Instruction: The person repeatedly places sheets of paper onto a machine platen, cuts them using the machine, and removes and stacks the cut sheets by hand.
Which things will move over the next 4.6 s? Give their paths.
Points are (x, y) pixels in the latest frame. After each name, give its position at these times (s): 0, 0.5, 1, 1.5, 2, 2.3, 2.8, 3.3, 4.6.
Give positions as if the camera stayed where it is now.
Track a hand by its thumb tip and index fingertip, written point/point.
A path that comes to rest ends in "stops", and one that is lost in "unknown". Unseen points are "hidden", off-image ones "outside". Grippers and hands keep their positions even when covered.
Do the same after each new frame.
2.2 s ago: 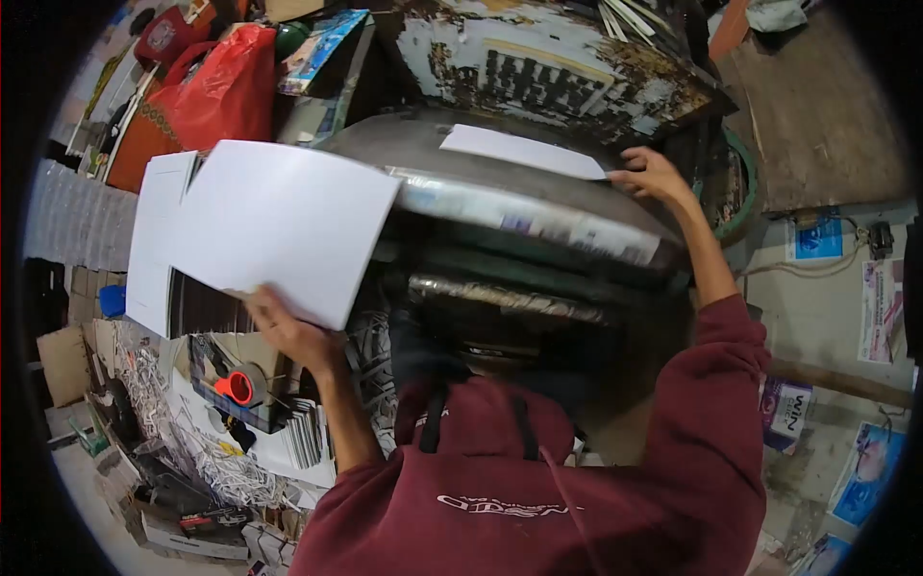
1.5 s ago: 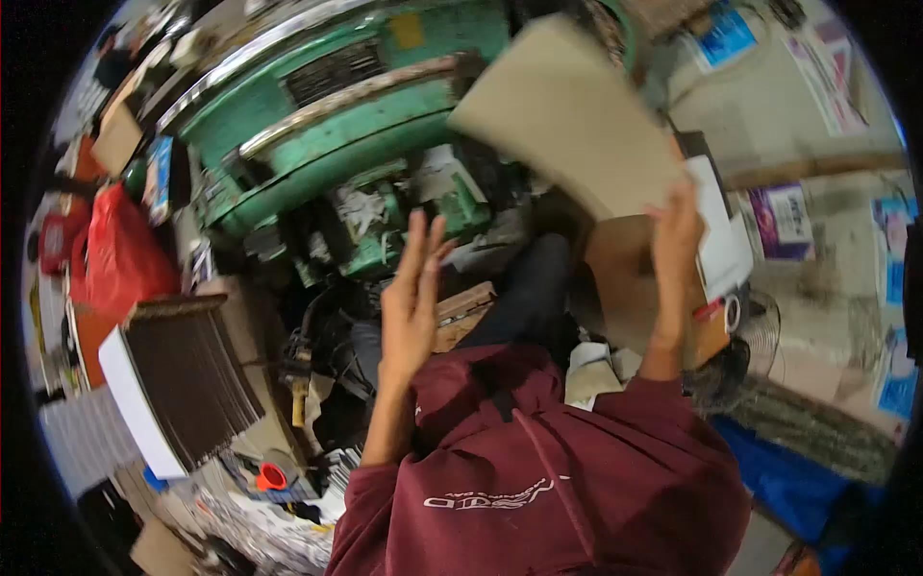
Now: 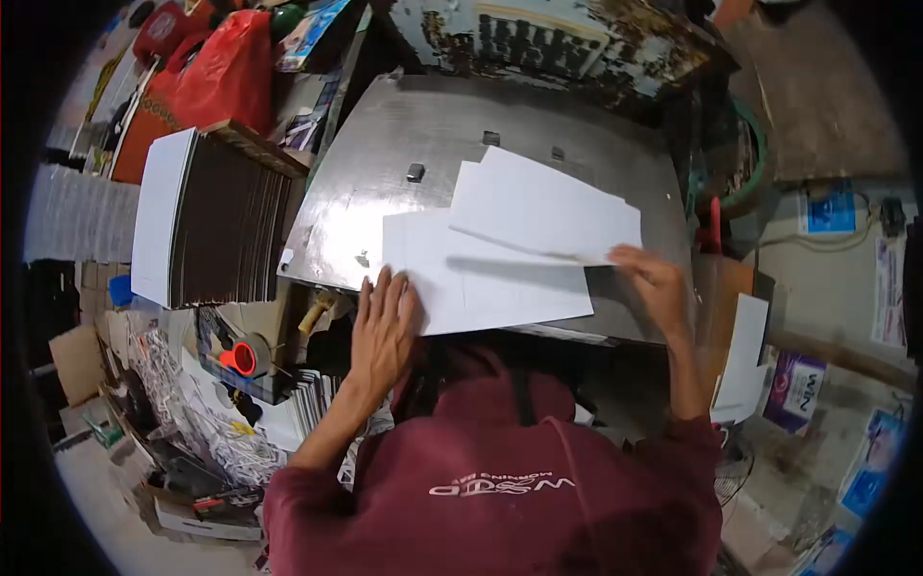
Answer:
white cardboard sheet: (476, 285) (88, 246) (160, 209) stops
white cardboard sheet: (534, 223) hidden hidden hidden (625, 174) (497, 182) hidden hidden hidden
white cardboard sheet: (551, 197) (567, 55) (603, 70) (653, 78) (886, 288) (574, 202) (559, 172) (594, 150) (660, 84)
left hand: (418, 326)/(404, 281) (121, 320)/(94, 300) (169, 262)/(149, 258) (235, 165)/(178, 154) (547, 199)/(602, 148) (533, 249)/(544, 237) (481, 172)/(509, 129) (187, 196)/(163, 189) (140, 262)/(117, 314)
right hand: (633, 270)/(622, 253) (669, 118)/(663, 107) (672, 173)/(667, 157) (729, 225)/(722, 210) (813, 421)/(829, 401) (636, 309)/(627, 284) (648, 244)/(646, 220) (713, 249)/(719, 247) (700, 241)/(698, 229)

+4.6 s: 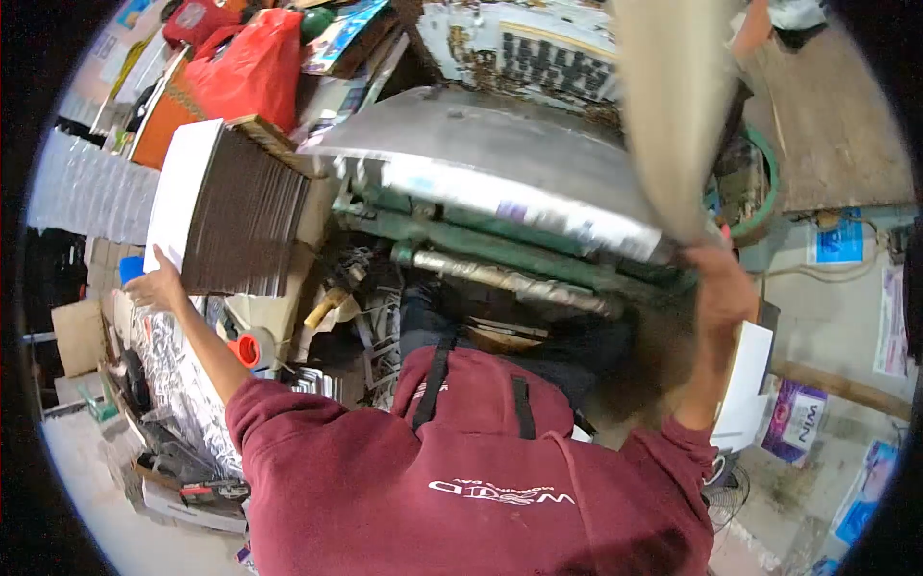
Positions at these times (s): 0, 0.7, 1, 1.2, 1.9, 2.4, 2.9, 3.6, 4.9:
white cardboard sheet: (671, 108) (516, 182) (552, 120) hidden hidden hidden (528, 249) (139, 173) (179, 201)
white cardboard sheet: hidden hidden (750, 379) (750, 379) (746, 379) (750, 380) (675, 241) (538, 121) hidden
left hand: (155, 243)/(126, 290) (168, 272)/(146, 315) (172, 270)/(141, 317) (184, 249)/(134, 291) (388, 113)/(324, 72) (552, 103)/(541, 37) (472, 305)/(477, 236) (148, 268)/(134, 233) (223, 202)/(176, 198)
right hand: (703, 263)/(702, 251) (595, 239)/(586, 222) (636, 145)/(650, 120) (724, 208)/(741, 190) (723, 420)/(725, 422) (754, 432)/(756, 432) (741, 332)/(735, 322) (714, 227)/(740, 208) (730, 427)/(728, 425)

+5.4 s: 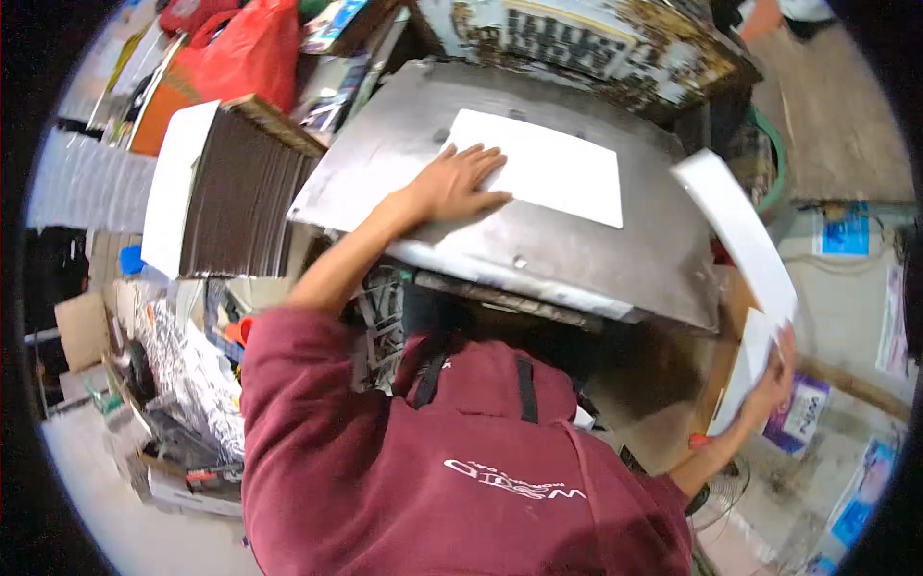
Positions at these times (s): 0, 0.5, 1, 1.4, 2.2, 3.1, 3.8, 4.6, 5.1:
white cardboard sheet: (541, 167) (362, 225) (163, 184) (170, 184) (170, 184) (170, 184) hidden hidden hidden
white cardboard sheet: (743, 238) (530, 163) hidden hidden hidden (327, 206) (176, 179) stops
white cardboard sheet: hidden (746, 372) (746, 372) (747, 363) (774, 378) (524, 160) hidden hidden (544, 141)
white cardboard sheet: hidden hidden hidden hidden hidden (745, 372) (748, 363) (754, 365) (770, 254)
left hand: (505, 202)/(500, 156) (272, 288)/(300, 236) (175, 242)/(157, 215) (187, 225)/(155, 241) (432, 66)/(399, 10) (218, 276)/(233, 215) (181, 229)/(161, 218) (336, 95)/(310, 55) (503, 168)/(501, 134)
right hand: (773, 349)/(777, 335) (607, 214)/(620, 186) (735, 304)/(752, 299) (721, 406)/(732, 406) (763, 427)/(768, 422) (615, 209)/(636, 186) (721, 394)/(734, 406) (739, 414)/(738, 413) (797, 365)/(796, 347)

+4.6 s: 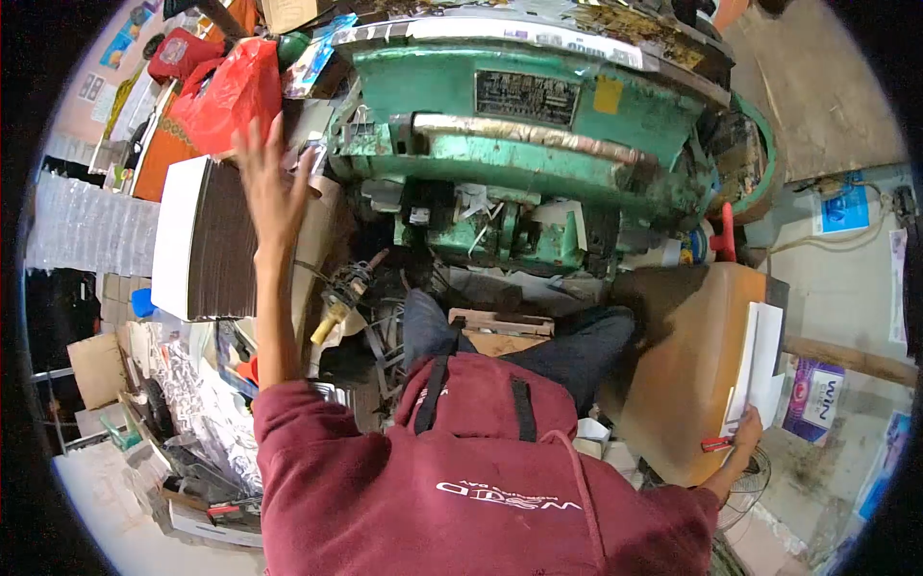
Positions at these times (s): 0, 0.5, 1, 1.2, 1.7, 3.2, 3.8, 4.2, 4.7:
white cardboard sheet: hidden (511, 168) (420, 301) (179, 215) (173, 229) (174, 239) hidden hidden hidden
white cardboard sheet: (760, 360) (755, 248) (487, 204) (503, 172) hidden (498, 210) (196, 205) (164, 223) (173, 231)
white cardboard sheet: hidden hidden (735, 376) (735, 376) (756, 361) (656, 230) (491, 162) hidden hidden
left hand: (308, 150)/(279, 116) (475, 199)/(473, 165) (309, 337)/(332, 294) (157, 349)/(140, 291) (173, 296)/(156, 271) (463, 263)/(458, 211) (146, 325)/(136, 267) (168, 294)/(156, 264) (181, 295)/(164, 276)
right hand: (750, 411)/(749, 411) (798, 358)/(795, 339) (574, 237)/(581, 220) (610, 211)/(643, 168) (736, 392)/(751, 400) (727, 304)/(727, 293) (601, 171)/(589, 179) (621, 55)/(648, 37) (737, 386)/(753, 389)

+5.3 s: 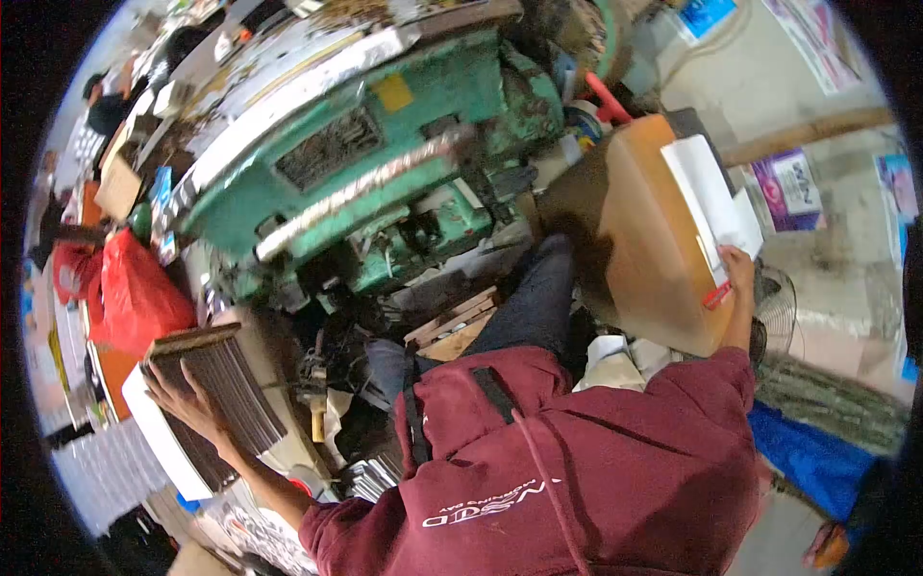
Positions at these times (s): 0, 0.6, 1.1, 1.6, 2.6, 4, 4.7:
white cardboard sheet: hidden (327, 301) (162, 404) (152, 433) (132, 482) (132, 482) hidden
white cardboard sheet: (704, 202) (462, 189) (327, 214) hidden hidden (129, 474) (191, 452)
white cardboard sheet: hidden hidden (664, 240) (702, 196) (726, 205) hidden hidden
left hand: (181, 366)/(150, 364) (373, 345)/(332, 293) (194, 517)/(154, 489) (192, 474)/(170, 469) (209, 299)/(174, 282) (189, 486)/(164, 473) (201, 453)/(181, 469)
right hand: (722, 246)/(723, 249) (611, 185)/(601, 176) (427, 190)/(411, 147) (698, 241)/(721, 234) (755, 240)/(758, 231) (570, 109)/(586, 77) (732, 279)/(732, 286)

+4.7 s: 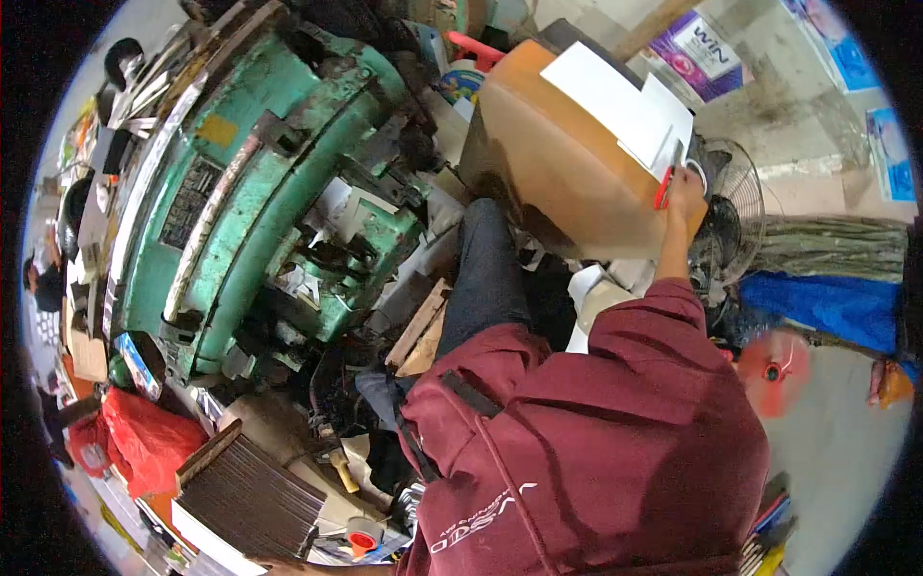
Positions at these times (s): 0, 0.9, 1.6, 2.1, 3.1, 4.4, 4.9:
white cardboard sheet: hidden (264, 261) (251, 388) (205, 549) (226, 563) stops
white cardboard sheet: (606, 98) (596, 124) (588, 122) (589, 118) (609, 21) hidden hidden
white cardboard sheet: hidden hidden hidden hidden (578, 150) (575, 124) (584, 121)
red utility knife: (666, 183) (670, 161) stops
left hand: (252, 549)/(244, 570) (209, 334)/(166, 315) (259, 488)/(224, 457) (248, 563)/(231, 564) outside (257, 553)/(252, 568) (246, 563)/outside
right hand: (674, 164)/(678, 171) (642, 175)/(640, 182) (622, 188)/(631, 171) (635, 175)/(637, 171) (698, 111)/(689, 94) (592, 164)/(618, 137) (627, 190)/(639, 167)

